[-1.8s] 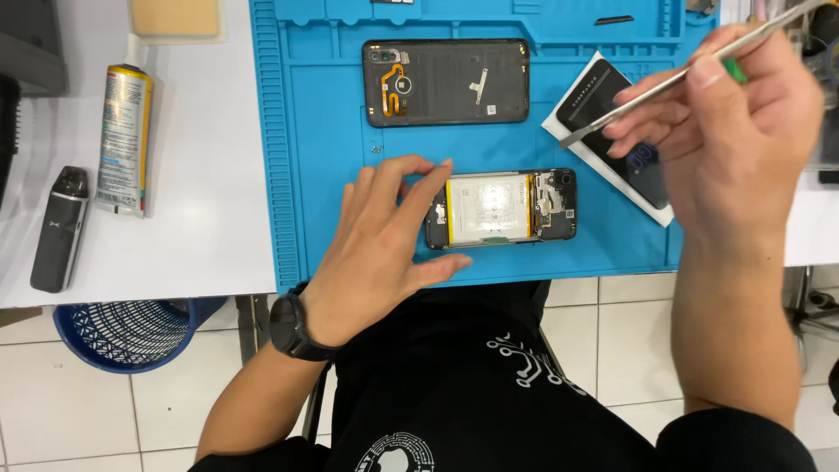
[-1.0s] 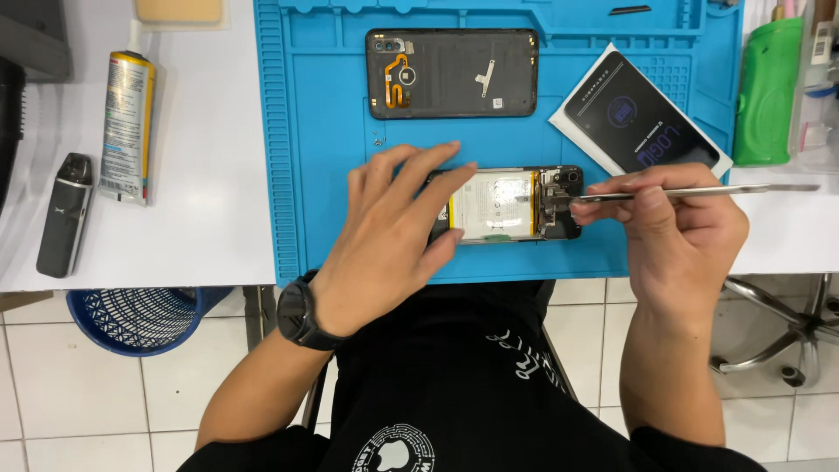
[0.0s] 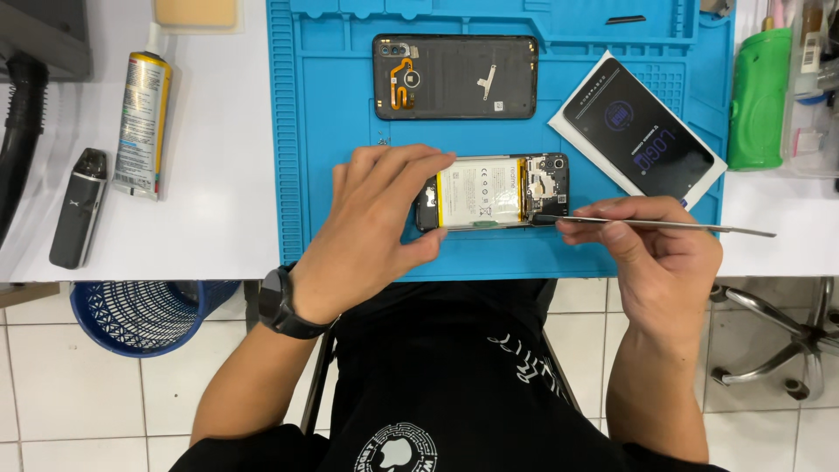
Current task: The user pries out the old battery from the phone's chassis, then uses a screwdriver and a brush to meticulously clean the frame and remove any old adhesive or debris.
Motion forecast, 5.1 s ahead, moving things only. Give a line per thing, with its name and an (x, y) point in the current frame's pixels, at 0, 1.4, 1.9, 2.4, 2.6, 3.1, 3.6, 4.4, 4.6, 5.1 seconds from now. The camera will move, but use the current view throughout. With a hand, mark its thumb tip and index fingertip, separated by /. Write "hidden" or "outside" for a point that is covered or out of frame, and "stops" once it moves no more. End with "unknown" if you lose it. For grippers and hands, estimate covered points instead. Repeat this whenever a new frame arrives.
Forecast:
metal pry tool: (653, 223) (544, 237) (516, 306) (542, 279) (549, 240) (514, 286) (481, 300) (662, 254) (661, 251) (644, 253)
left hand: (439, 232)/(450, 162) (458, 232)/(473, 168) (459, 229)/(471, 163) (458, 231)/(470, 166) (455, 232)/(469, 167) (449, 231)/(469, 165) (450, 230)/(470, 164) (468, 247)/(480, 161) (478, 233)/(487, 159) (505, 236)/(513, 174)
right hand: (605, 220)/(603, 214) (503, 238)/(493, 231) (487, 274)/(482, 259) (515, 258)/(493, 250) (506, 238)/(496, 231) (479, 259)/(471, 247) (460, 283)/(461, 262) (620, 240)/(598, 229) (624, 239)/(599, 230) (597, 244)/(589, 234)

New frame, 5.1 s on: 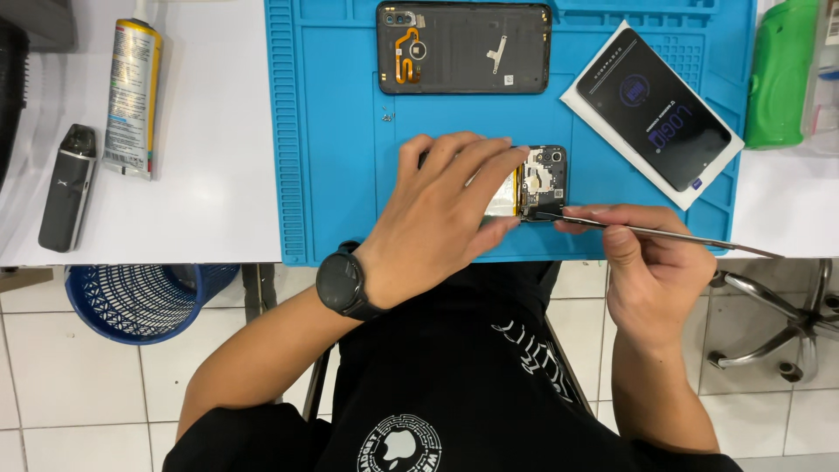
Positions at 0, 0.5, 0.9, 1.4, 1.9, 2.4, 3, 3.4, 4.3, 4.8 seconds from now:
metal pry tool: (658, 233) (609, 239) (609, 246) (607, 247) (561, 275) (536, 309) (518, 295) (530, 308) (512, 298) (510, 297)
opened phone chassis: (490, 182) (491, 184) (489, 188) (487, 191) (487, 192) (488, 192) (488, 193) (487, 195) (491, 211) (490, 211)
left hand: (513, 218)/(522, 153) (494, 228)/(515, 156) (493, 229)/(510, 156) (494, 230)/(506, 163) (491, 231)/(507, 163) (494, 231)/(511, 161) (492, 229)/(513, 160) (492, 234)/(515, 166) (488, 249)/(518, 176) (486, 249)/(518, 176)
right hand: (609, 225)/(600, 215) (579, 233)/(570, 225) (558, 241)/(548, 232) (558, 245)/(546, 236) (518, 256)/(510, 249) (511, 276)/(504, 265) (504, 273)/(500, 260) (513, 278)/(504, 266) (496, 291)/(498, 270) (495, 288)/(497, 269)

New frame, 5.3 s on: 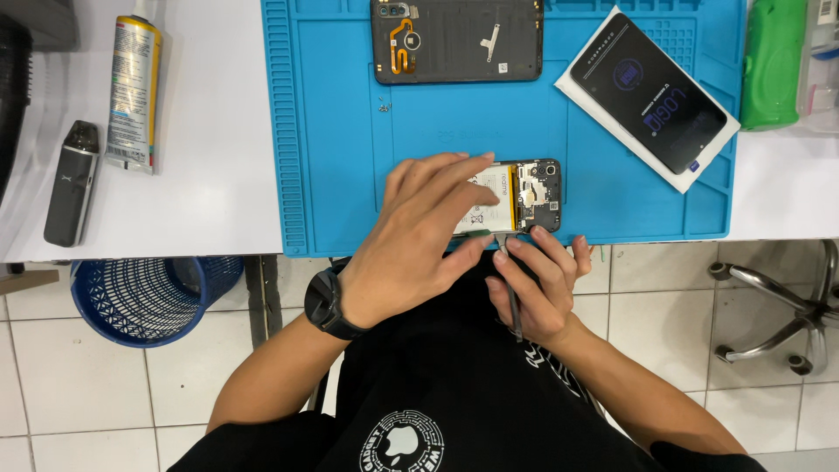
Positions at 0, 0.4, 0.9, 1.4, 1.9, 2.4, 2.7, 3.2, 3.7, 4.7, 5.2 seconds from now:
metal pry tool: (510, 288) (523, 302) (536, 307) (523, 306) (478, 308) (468, 315) (465, 307) (459, 298) (454, 278) (463, 296) (494, 299)
left hand: (489, 236)/(492, 208) (481, 236)/(479, 211) (463, 239)/(471, 182) (453, 237)/(465, 174) (438, 238)/(453, 179) (435, 241)/(456, 176) stops
right hand: (497, 282)/(496, 258) (507, 282)/(503, 262) (512, 282)/(512, 269) (502, 277)/(495, 268) (464, 294)/(461, 269) (478, 322)/(458, 289) (467, 316)/(460, 313) (462, 309)/(450, 300) (455, 295)/(448, 291) (464, 309)/(456, 306) (495, 303)/(483, 303)

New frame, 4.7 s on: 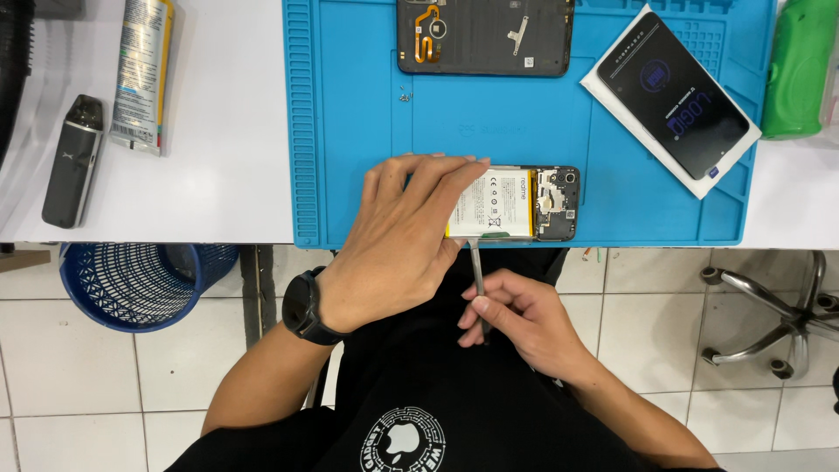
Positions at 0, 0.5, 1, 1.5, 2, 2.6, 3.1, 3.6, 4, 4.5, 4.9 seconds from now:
metal pry tool: (480, 291) (511, 295) (503, 279) (505, 282) (604, 306) (774, 3) (774, 14) stops
opened phone chassis: (502, 203) (503, 203) (503, 202) (505, 202) (502, 203) (512, 197) (509, 196) (508, 197) (513, 186) (521, 174) (514, 147)
white battery with yellow edges: (490, 203) (490, 203) (490, 203) (490, 203) (490, 203) (490, 203) (490, 203) (484, 196) (504, 183) (519, 175) (523, 152)
left hand: (449, 238)/(482, 164) (453, 235)/(485, 165) (454, 236)/(483, 164) (451, 236)/(484, 165) (458, 238)/(480, 167) (472, 231)/(482, 157) (467, 233)/(482, 160) (463, 233)/(480, 162) (482, 215)/(421, 120) (492, 214)/(449, 119) (525, 185)/(518, 101)
right hand: (476, 303)/(467, 301) (507, 299)/(494, 299) (495, 289)/(486, 287) (498, 291)/(489, 294) (605, 327)/(587, 323) (766, 8)/(792, 1) (481, 270)/(487, 209) (466, 231)/(501, 234) (503, 221)/(538, 232) (512, 219)/(539, 228) (516, 205)/(548, 217)

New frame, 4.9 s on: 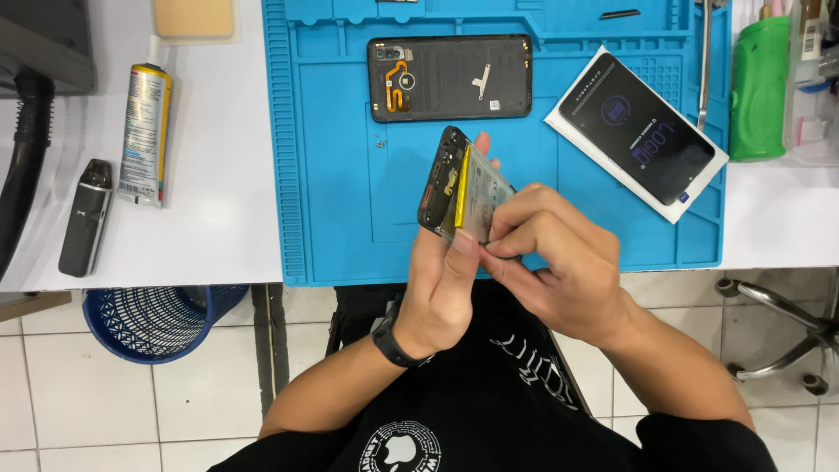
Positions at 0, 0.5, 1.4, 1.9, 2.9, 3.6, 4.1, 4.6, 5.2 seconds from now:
opened phone chassis: (467, 197) (477, 196) (503, 229) (465, 248) (466, 279) (501, 284) (437, 243) (460, 221) (479, 212)
white battery with yellow edges: (481, 197) (489, 198) (517, 238) (548, 263) (529, 277) (560, 301) (703, 253) (828, 230) (787, 215)
left hand: (470, 235)/(473, 151) (472, 256)/(470, 132) (491, 259)/(513, 161) (424, 215)/(505, 210) (483, 245)/(494, 234) (523, 248)/(523, 226) (448, 211)/(440, 176) (483, 202)/(493, 140) (506, 209)/(524, 166)
right hand: (476, 247)/(506, 257) (484, 264)/(513, 263) (489, 298)/(531, 310) (580, 290)/(626, 313) (542, 272)/(538, 263) (544, 282)/(545, 277) (722, 261)/(718, 239) outside (765, 228)/(778, 224)

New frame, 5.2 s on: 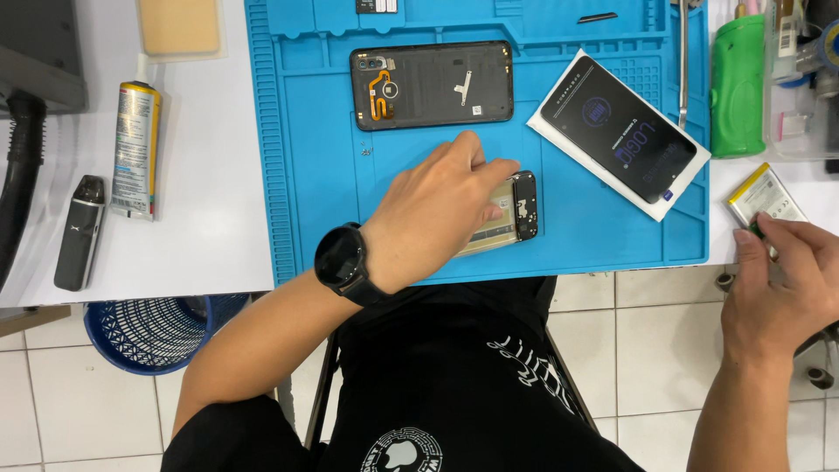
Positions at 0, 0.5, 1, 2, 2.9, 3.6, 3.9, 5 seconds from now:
left hand: (492, 211)/(508, 169) (496, 203)/(508, 185) (429, 259)/(425, 192) (419, 252)/(421, 186) (432, 251)/(417, 190) (431, 251)/(415, 194) (430, 253)/(414, 194) (458, 199)/(447, 220)
right hand: (751, 223)/(762, 218) (667, 227)/(667, 218) (557, 202)/(546, 192) (533, 219)/(530, 214) (443, 175)/(443, 187) (457, 191)/(459, 201) (473, 211)/(474, 218) (504, 173)/(498, 189)

